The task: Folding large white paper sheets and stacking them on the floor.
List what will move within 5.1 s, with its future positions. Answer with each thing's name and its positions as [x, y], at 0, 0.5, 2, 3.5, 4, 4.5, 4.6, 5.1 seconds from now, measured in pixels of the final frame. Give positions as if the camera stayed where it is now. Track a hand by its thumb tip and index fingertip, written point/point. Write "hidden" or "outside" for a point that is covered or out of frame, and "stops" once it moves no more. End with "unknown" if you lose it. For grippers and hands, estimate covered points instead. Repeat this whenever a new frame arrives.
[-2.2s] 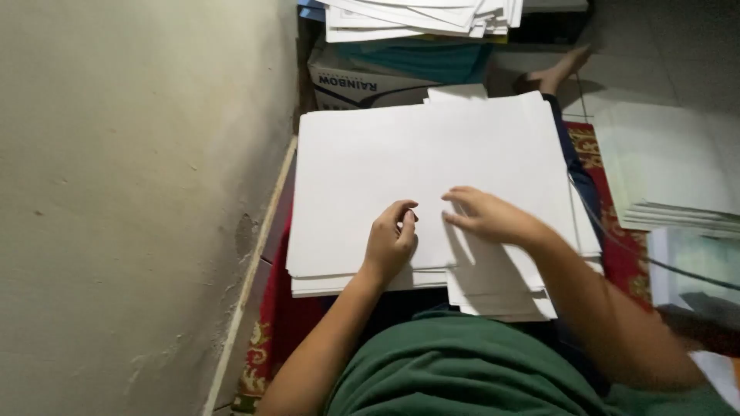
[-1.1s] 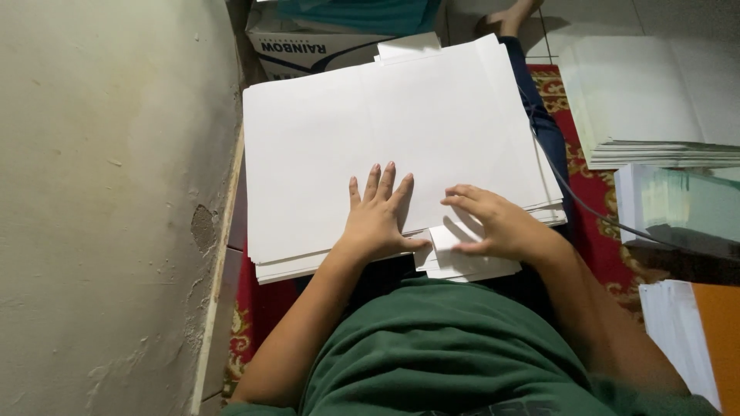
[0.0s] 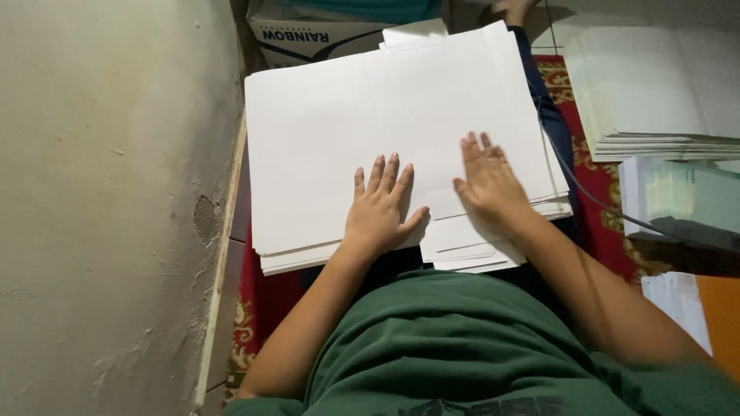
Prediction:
large white paper folder sheet: [395, 141] [395, 140] [390, 144] [327, 140] stops
left hand: [428, 210]/[412, 168] [411, 202]/[407, 167] [441, 185]/[432, 188] [417, 220]/[439, 198] [418, 225]/[440, 199] stops
right hand: [452, 184]/[461, 144] [445, 179]/[451, 138] [469, 219]/[457, 173] [433, 164]/[445, 131] [436, 139]/[449, 109] [436, 177]/[448, 141] [438, 147]/[452, 114] [437, 164]/[448, 131]

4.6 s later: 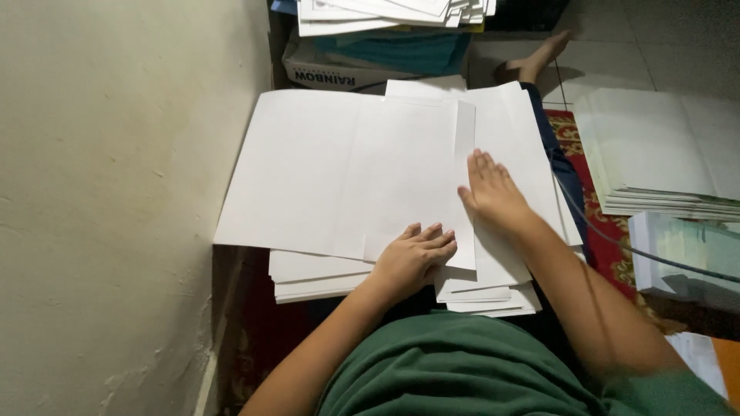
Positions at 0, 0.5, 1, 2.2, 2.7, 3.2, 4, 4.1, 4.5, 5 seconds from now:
large white paper folder sheet: [353, 173] [355, 175] [352, 174] [352, 174] [459, 197] [420, 198] [405, 205] [406, 209] [405, 203] [408, 203]
left hand: [435, 266]/[459, 243] [434, 266]/[459, 242] [445, 266]/[460, 242] [421, 242]/[450, 220] [376, 269]/[368, 282] [335, 189]/[321, 166] [371, 190]/[343, 171] [371, 189]/[342, 169] [367, 190]/[342, 170] [402, 197]/[369, 162]
right hand: [458, 190]/[472, 161] [457, 207]/[468, 176] [454, 203]/[467, 175] [475, 172]/[478, 161] [550, 173]/[562, 168] [512, 186]/[520, 190] [432, 173]/[443, 173] [388, 187]/[395, 177] [436, 159]/[453, 133] [432, 180]/[441, 150]

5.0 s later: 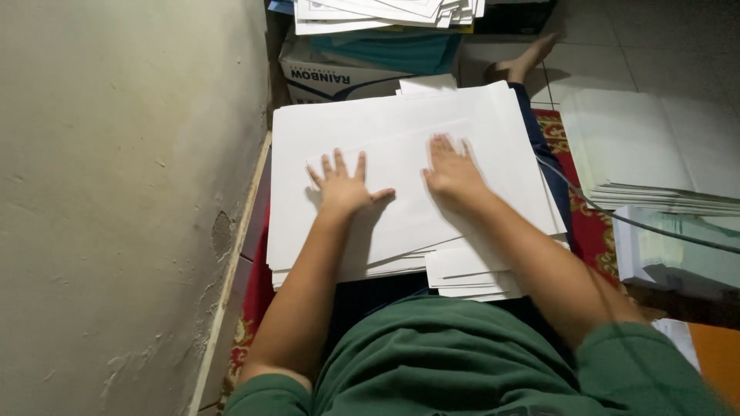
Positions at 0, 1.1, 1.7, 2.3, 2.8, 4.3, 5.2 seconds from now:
left hand: [393, 187]/[361, 155] [400, 171]/[383, 143] [369, 229]/[343, 200] [382, 169]/[370, 145] [347, 178]/[321, 159] [371, 167]/[356, 147] [352, 171]/[325, 153]
right hand: [422, 172]/[431, 144] [404, 173]/[399, 144] [473, 199]/[483, 169] [386, 162]/[394, 133] [468, 164]/[479, 139] [408, 163]/[427, 131] [457, 154]/[481, 129]

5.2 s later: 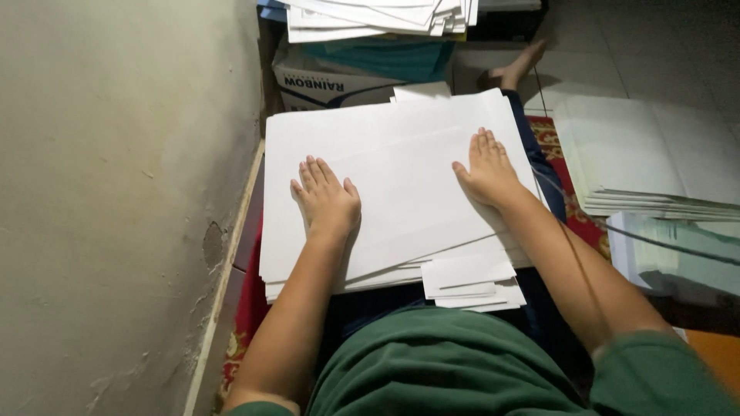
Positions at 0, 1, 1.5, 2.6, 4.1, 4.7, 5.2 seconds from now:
large white paper folder sheet: [405, 199] [401, 198] [400, 202] [396, 202] [371, 125] [370, 175] [412, 30]
left hand: [346, 181]/[318, 164] [356, 212]/[344, 187] [365, 180]/[350, 158] [387, 188]/[377, 164] [349, 212]/[354, 197] [364, 205]/[387, 220] [362, 211]/[375, 194]
right hand: [452, 164]/[475, 138] [463, 197]/[481, 168] [373, 196]/[365, 165] [403, 171]/[413, 143] [530, 172]/[460, 139] [461, 221]/[462, 191] [472, 44]/[490, 18]

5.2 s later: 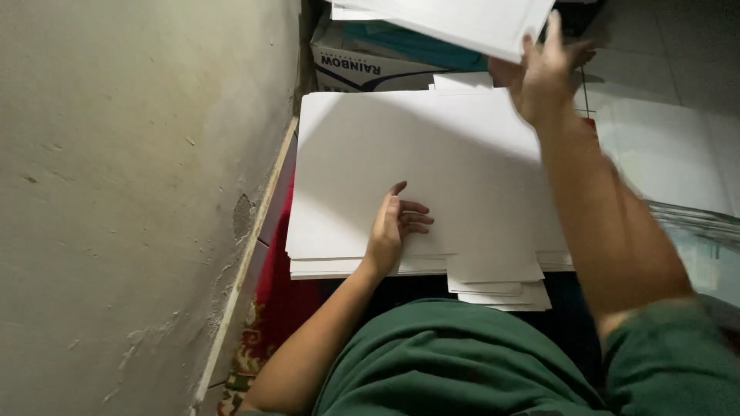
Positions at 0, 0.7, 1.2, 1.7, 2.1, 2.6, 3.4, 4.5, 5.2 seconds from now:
large white paper folder sheet: [422, 173] [435, 169] [438, 178] [436, 176] [437, 173] [434, 172] stops
left hand: [394, 199]/[406, 184] [463, 247]/[463, 211] [462, 284]/[460, 216] [464, 267]/[459, 216] [465, 250]/[458, 217] [460, 254]/[463, 219] [443, 233]/[443, 202] [454, 243]/[444, 204] [463, 251]/[473, 233]
right hand: [525, 36]/[548, 9] [495, 262]/[489, 234] [487, 293]/[483, 243] [490, 290]/[484, 239] [500, 236]/[503, 243] [478, 225]/[484, 194] [443, 227]/[454, 189] [460, 215]/[477, 180] [500, 231]/[498, 202]

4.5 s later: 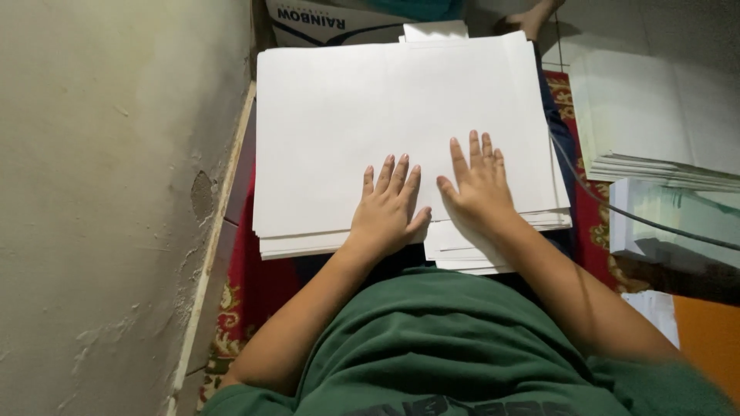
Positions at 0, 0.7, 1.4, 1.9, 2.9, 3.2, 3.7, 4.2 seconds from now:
large white paper folder sheet: [399, 133] [399, 136] [373, 126] [368, 132] [338, 132] stops
left hand: [430, 211]/[418, 170] [439, 218]/[449, 199] [421, 201]/[430, 182] [399, 203]/[404, 182] [426, 223]/[445, 194] [419, 222]/[443, 196] [413, 220]/[445, 196] [412, 221]/[444, 196]
right hand: [435, 180]/[451, 143] [476, 196]/[473, 165] [450, 204]/[428, 196] [521, 167]/[516, 148] [447, 189]/[459, 158] [451, 160]/[464, 132] [447, 184]/[460, 151] [445, 168]/[459, 136]

